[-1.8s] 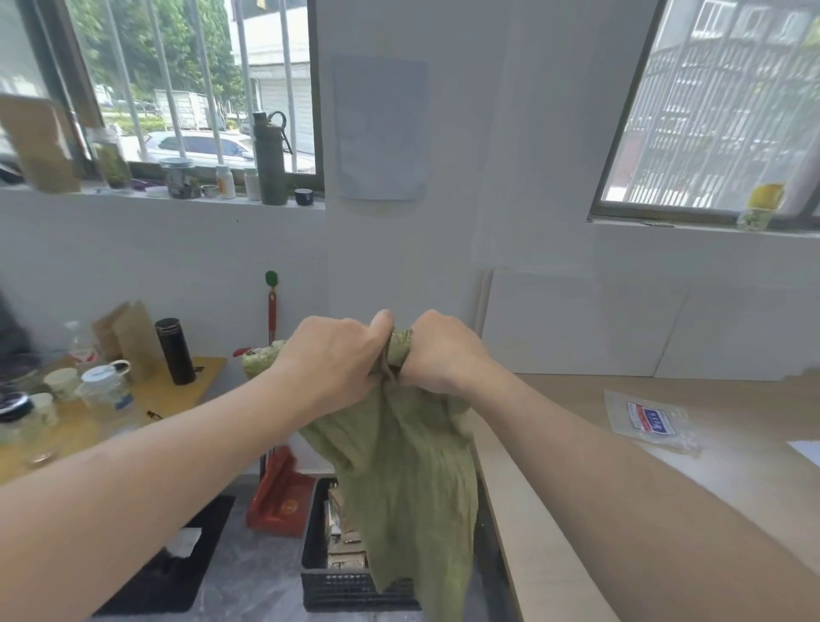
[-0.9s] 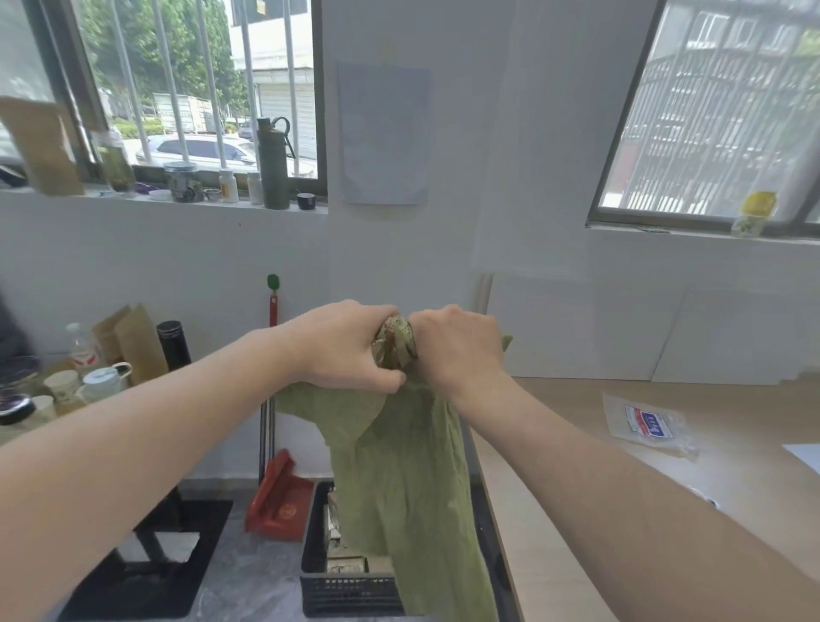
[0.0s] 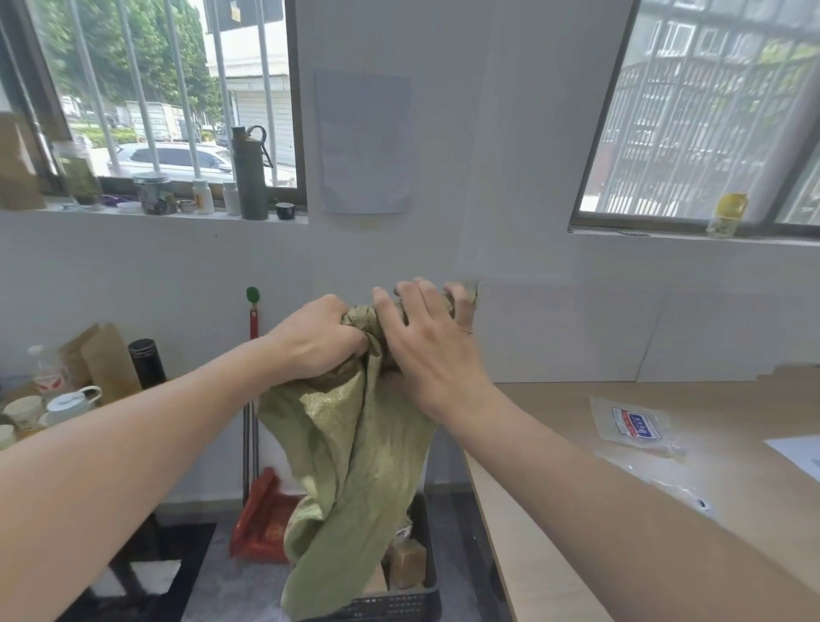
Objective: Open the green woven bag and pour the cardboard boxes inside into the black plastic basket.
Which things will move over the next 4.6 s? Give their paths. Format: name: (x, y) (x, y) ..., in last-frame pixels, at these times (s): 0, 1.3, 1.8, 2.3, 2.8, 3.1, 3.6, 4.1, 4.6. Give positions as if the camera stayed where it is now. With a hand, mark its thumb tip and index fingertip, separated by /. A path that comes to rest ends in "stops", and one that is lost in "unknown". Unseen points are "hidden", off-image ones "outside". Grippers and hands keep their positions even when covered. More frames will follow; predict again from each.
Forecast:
green woven bag: (359, 430) (346, 419) (396, 414) (372, 432) (366, 432) (388, 429) (385, 428) (370, 406) (381, 429)
left hand: (360, 347)/(338, 347) (365, 345)/(343, 344) (400, 386)/(369, 340) (373, 360)/(361, 347) (378, 355)/(362, 355) (394, 369)/(371, 361) (373, 346)/(376, 330) (386, 336)/(366, 332) (393, 372)/(368, 357)
right hand: (414, 366)/(392, 302) (398, 331)/(386, 309) (418, 341)/(409, 334) (417, 346)/(402, 337) (402, 402)/(394, 328) (426, 348)/(419, 338) (426, 356)/(422, 355) (410, 374)/(422, 301) (424, 333)/(417, 332)

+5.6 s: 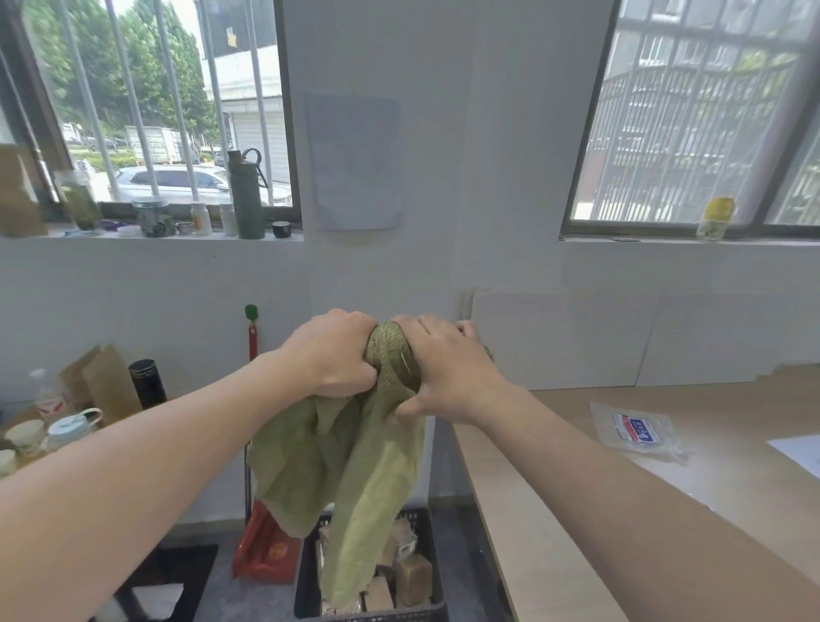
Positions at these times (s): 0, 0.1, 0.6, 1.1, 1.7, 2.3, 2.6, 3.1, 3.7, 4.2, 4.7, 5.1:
green woven bag: (359, 436) (356, 439) (354, 444) (288, 417) (343, 425) (404, 472) (417, 449) (450, 436) (465, 449) (423, 479) (429, 482) (458, 459)
left hand: (366, 367)/(367, 359) (371, 369)/(369, 367) (346, 385)/(334, 329) (301, 358)/(291, 349) (378, 381)/(353, 376) (388, 399)/(387, 353) (413, 388)/(415, 366) (469, 397)/(453, 398) (477, 427)/(433, 372) (438, 398)/(414, 397) (491, 452)/(452, 435) (469, 435)/(425, 356)
right hand: (389, 421)/(395, 331) (407, 390)/(405, 334) (397, 349)/(383, 346) (329, 394)/(339, 318) (443, 353)/(427, 337) (454, 383)/(446, 377) (464, 394)/(456, 346) (531, 363)/(515, 354) (493, 355)/(490, 370) (487, 411)/(452, 329) (527, 373)/(510, 366) (511, 371)/(512, 372)

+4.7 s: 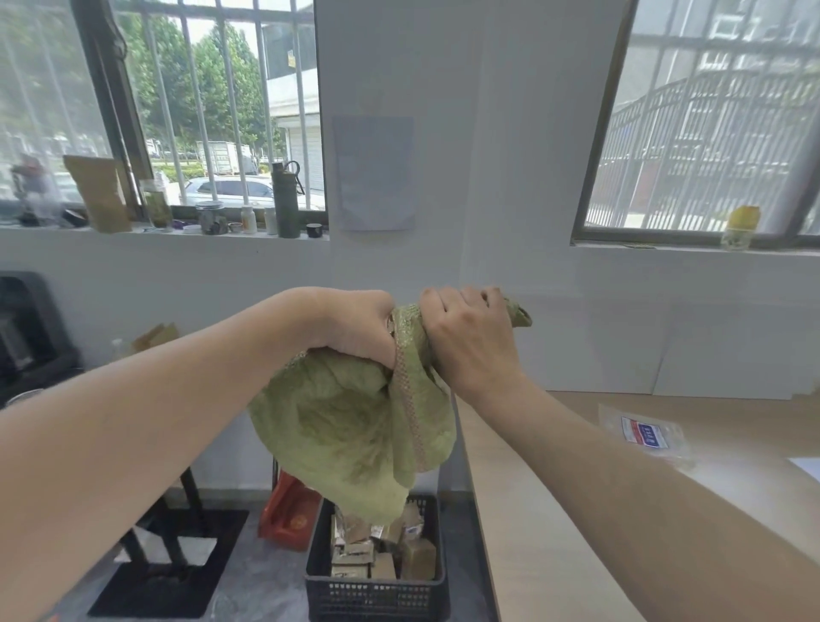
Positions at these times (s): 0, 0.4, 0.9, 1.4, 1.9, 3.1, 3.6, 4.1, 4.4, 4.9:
green woven bag: (374, 398) (400, 387) (399, 361) (401, 355) (409, 347) (408, 339) (403, 345) (408, 341) (413, 345) (410, 352)
left hand: (414, 374)/(393, 366) (408, 369)/(380, 310) (395, 340)/(383, 336) (437, 354)/(419, 341) (380, 339)/(387, 315) (389, 323)/(386, 301) (397, 327)/(386, 333) (419, 348)/(407, 324) (410, 367)/(387, 318) (380, 340)/(376, 329)
right hand: (461, 331)/(444, 322) (451, 329)/(445, 326) (418, 361)/(417, 298) (461, 304)/(452, 300) (430, 323)/(429, 312) (443, 330)/(439, 309) (428, 365)/(423, 288) (459, 343)/(443, 313) (453, 350)/(444, 327) (433, 372)/(437, 335)

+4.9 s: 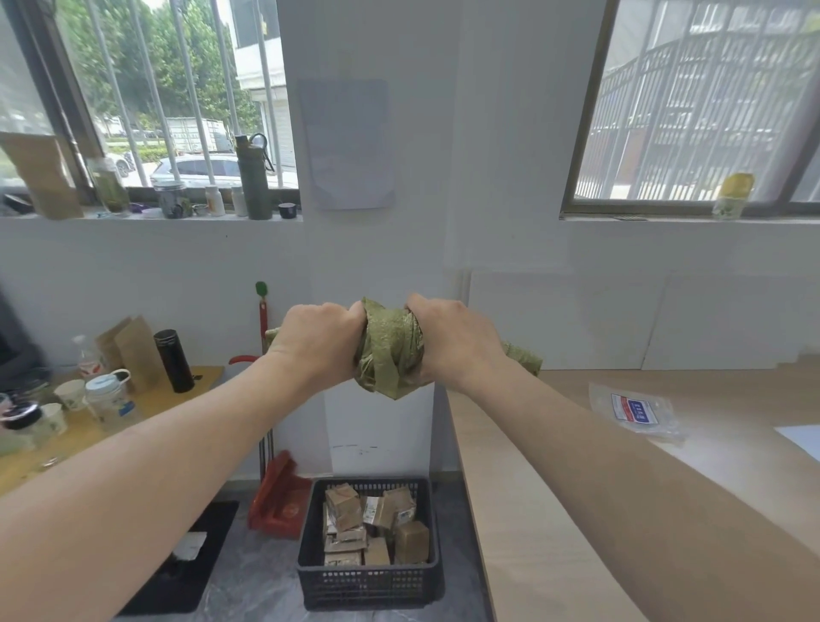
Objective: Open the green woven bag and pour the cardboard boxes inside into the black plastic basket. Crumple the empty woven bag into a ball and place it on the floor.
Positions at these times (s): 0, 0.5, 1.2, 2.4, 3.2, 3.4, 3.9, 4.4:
green woven bag: (388, 346) (380, 363) (343, 420) outside outside outside outside outside
left hand: (353, 334)/(348, 323) (363, 384)/(346, 332) (279, 397)/(253, 374) outside outside outside outside outside
right hand: (414, 369)/(417, 327) (427, 369)/(417, 351) (319, 455)/(342, 454) outside outside outside outside outside

